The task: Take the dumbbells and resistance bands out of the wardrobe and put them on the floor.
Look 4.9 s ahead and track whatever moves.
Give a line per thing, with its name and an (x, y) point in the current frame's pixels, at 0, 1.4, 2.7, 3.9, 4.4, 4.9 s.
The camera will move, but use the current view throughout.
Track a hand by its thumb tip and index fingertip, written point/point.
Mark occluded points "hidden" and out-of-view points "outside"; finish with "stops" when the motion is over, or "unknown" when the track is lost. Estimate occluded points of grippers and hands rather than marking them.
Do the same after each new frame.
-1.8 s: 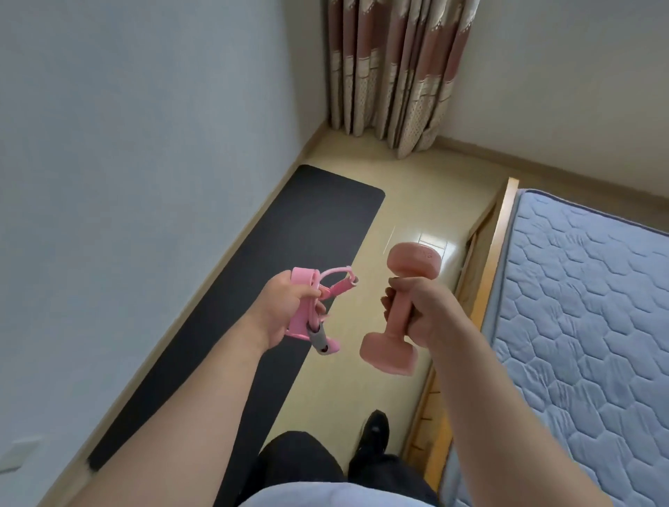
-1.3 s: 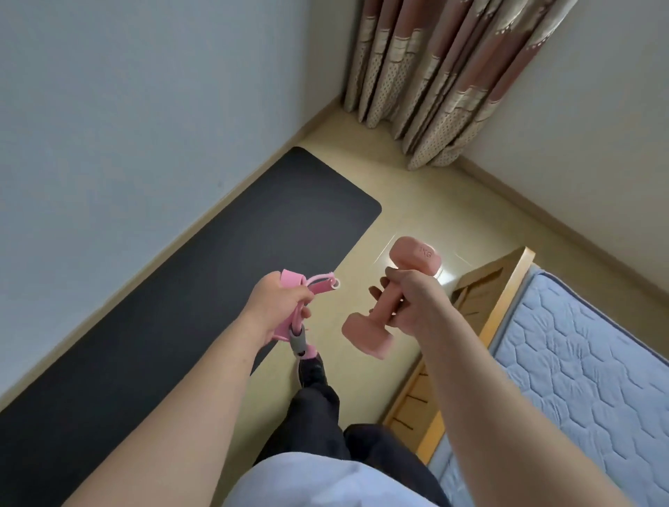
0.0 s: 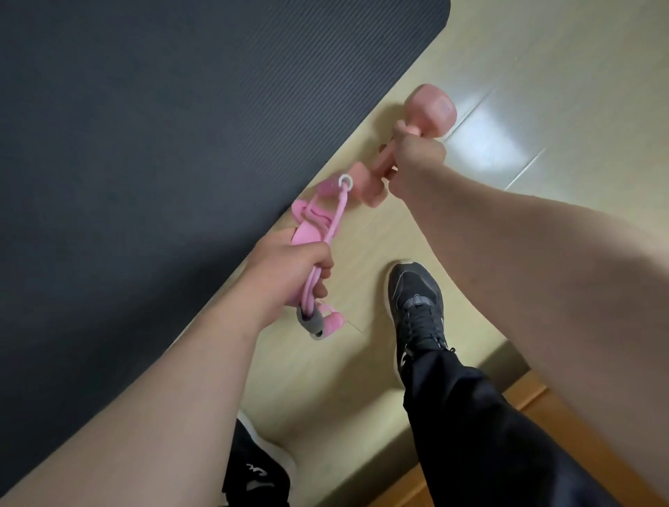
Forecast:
pink dumbbell: (398, 147) (413, 111) stops
pink tube resistance band with handles: (322, 256) (245, 380) (264, 277) (268, 274) (287, 256) (287, 256)
flat pink resistance band with loop ends: (307, 232) (158, 469) (192, 393) (182, 378) (83, 471) outside
left hand: (325, 266)/(325, 252) (244, 420)/(226, 384) (245, 303)/(243, 319) (255, 336)/(227, 344) (150, 439)/(134, 424) outside
right hand: (398, 132)/(394, 145) (250, 353)/(242, 340) (315, 243)/(306, 236) (322, 256)/(284, 226) (197, 398)/(137, 387) (155, 458)/(153, 457)

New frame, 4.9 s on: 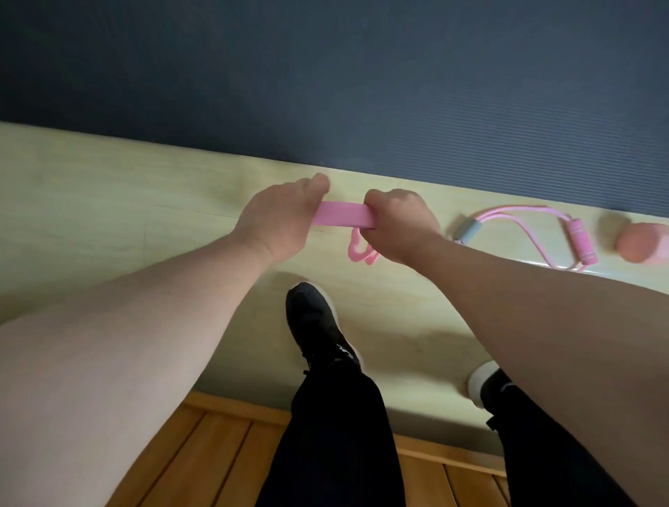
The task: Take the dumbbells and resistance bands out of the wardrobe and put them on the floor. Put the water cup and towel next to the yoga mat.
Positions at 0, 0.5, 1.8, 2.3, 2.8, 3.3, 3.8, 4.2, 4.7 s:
flat pink resistance band with loop ends: (343, 215) (323, 209) (322, 194) (275, 201) (275, 201) (275, 201) hidden hidden hidden
left hand: (292, 209)/(314, 189) (250, 212)/(267, 196) (255, 202)/(253, 167) (253, 210)/(242, 176) unknown
right hand: (372, 222)/(374, 220) (391, 227)/(384, 212) (385, 221)/(401, 193) (348, 200)/(360, 175) unknown

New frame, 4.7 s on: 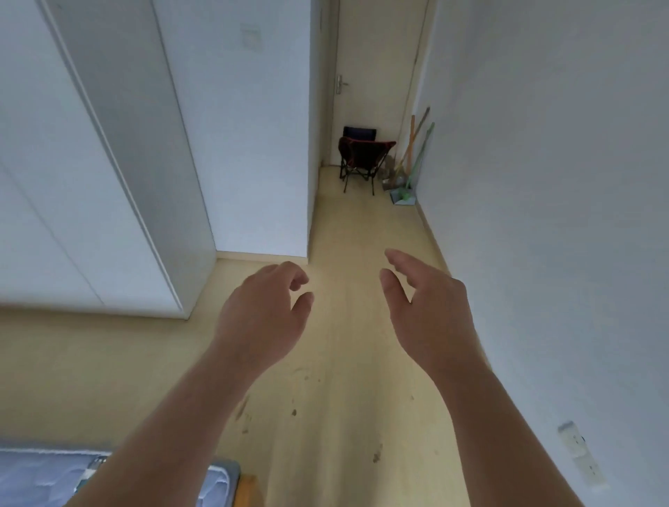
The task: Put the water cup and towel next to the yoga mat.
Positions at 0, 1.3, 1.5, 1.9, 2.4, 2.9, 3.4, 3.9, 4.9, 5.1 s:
left hand: (309, 291)/(307, 280) outside outside outside outside outside outside outside outside outside
right hand: (385, 271)/(385, 249) outside outside outside outside outside outside outside outside outside

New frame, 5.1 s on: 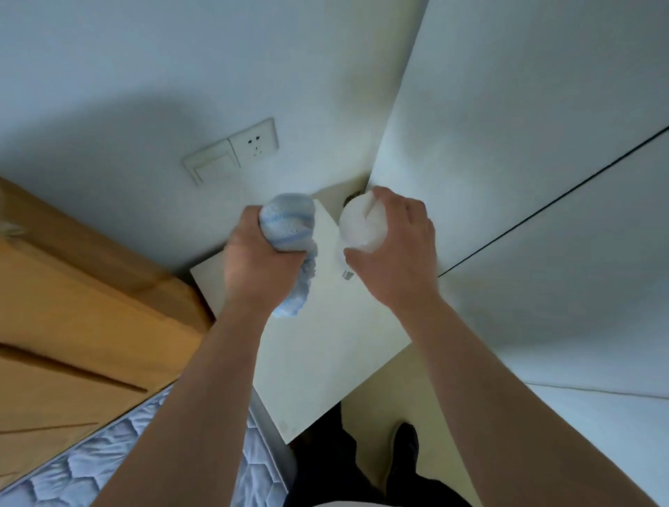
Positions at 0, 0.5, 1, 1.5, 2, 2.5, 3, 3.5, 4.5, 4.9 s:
blue striped towel: (290, 246) (646, 143) hidden hidden hidden hidden hidden hidden hidden hidden
clear water cup with white lid: (361, 234) outside hidden hidden hidden hidden hidden hidden hidden hidden
left hand: (297, 242)/(278, 221) outside unknown
right hand: (353, 254)/(378, 192) outside unknown

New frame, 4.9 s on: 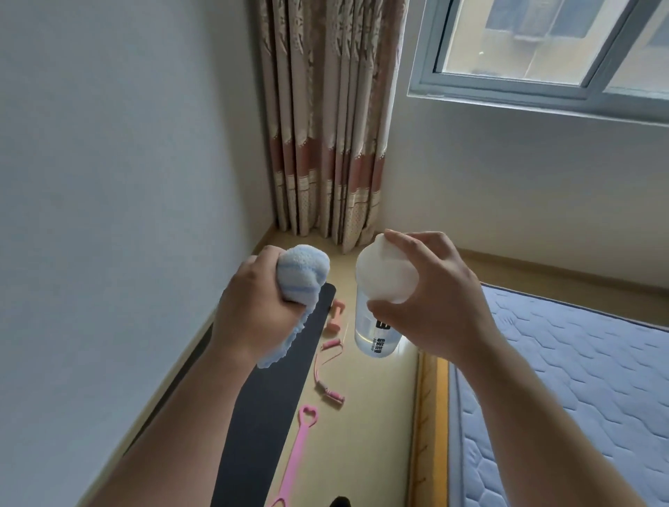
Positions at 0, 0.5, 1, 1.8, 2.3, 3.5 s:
blue striped towel: (298, 293) (360, 179) (336, 139) (297, 146) (299, 200) (310, 252)
clear water cup with white lid: (383, 296) (410, 166) (374, 117) (297, 131) (285, 194) (286, 241)
left hand: (305, 293)/(289, 277) (360, 180)/(356, 168) (335, 140)/(332, 133) (298, 149)/(291, 146) (304, 201)/(296, 202) (315, 250)/(307, 253)
right hand: (375, 306)/(387, 232) (407, 173)/(410, 133) (372, 119)/(367, 94) (301, 135)/(288, 122) (289, 196)/(275, 190) (293, 245)/(279, 240)

